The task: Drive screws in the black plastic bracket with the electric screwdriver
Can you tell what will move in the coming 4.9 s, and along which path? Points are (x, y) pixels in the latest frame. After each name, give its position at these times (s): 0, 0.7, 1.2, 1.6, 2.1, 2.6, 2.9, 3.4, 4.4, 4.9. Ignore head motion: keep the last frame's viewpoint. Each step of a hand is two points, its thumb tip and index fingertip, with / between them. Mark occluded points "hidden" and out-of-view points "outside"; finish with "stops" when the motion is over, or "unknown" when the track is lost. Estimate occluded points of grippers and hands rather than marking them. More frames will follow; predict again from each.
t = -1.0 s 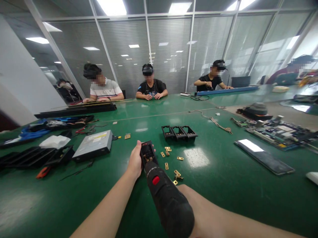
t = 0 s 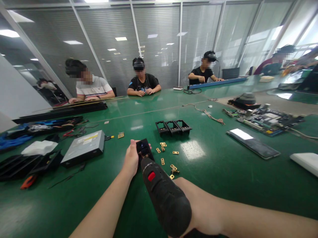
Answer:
black and red electric screwdriver: (164, 196) (165, 197) (169, 191) (171, 189) (168, 195) (168, 195) (168, 195) (168, 197) stops
right hand: outside/(168, 225) outside/(170, 222) outside/(164, 218) outside/(171, 219) outside/(169, 224) outside/(172, 227) outside/(169, 227) outside/(172, 230) outside/(173, 234) outside/(168, 229)

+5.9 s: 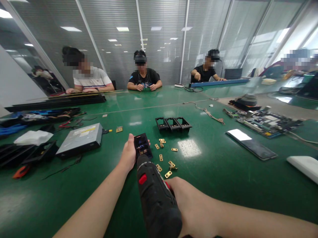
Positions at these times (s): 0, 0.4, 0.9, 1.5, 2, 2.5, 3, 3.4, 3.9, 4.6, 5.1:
black and red electric screwdriver: (156, 200) (156, 200) (157, 200) (159, 198) (164, 192) stops
right hand: outside/(165, 226) outside/(168, 231) outside/(165, 231) outside/(165, 227) outside/(168, 224) outside/(168, 226) outside/(170, 215) outside/(170, 217) outside/(169, 224) stops

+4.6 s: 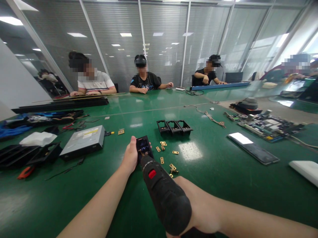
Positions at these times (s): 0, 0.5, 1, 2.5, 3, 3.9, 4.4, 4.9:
left hand: (134, 133)/(147, 141) (134, 134)/(146, 140) (133, 134)/(146, 140) (134, 135)/(146, 141) (136, 135)/(146, 142) (138, 136)/(145, 142) stops

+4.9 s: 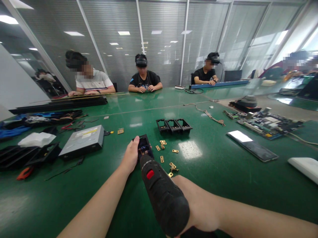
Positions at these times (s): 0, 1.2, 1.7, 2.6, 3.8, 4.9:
right hand: outside/(170, 227) outside/(164, 223) outside/(164, 224) outside/(164, 221) outside/(167, 223) outside/(171, 216)

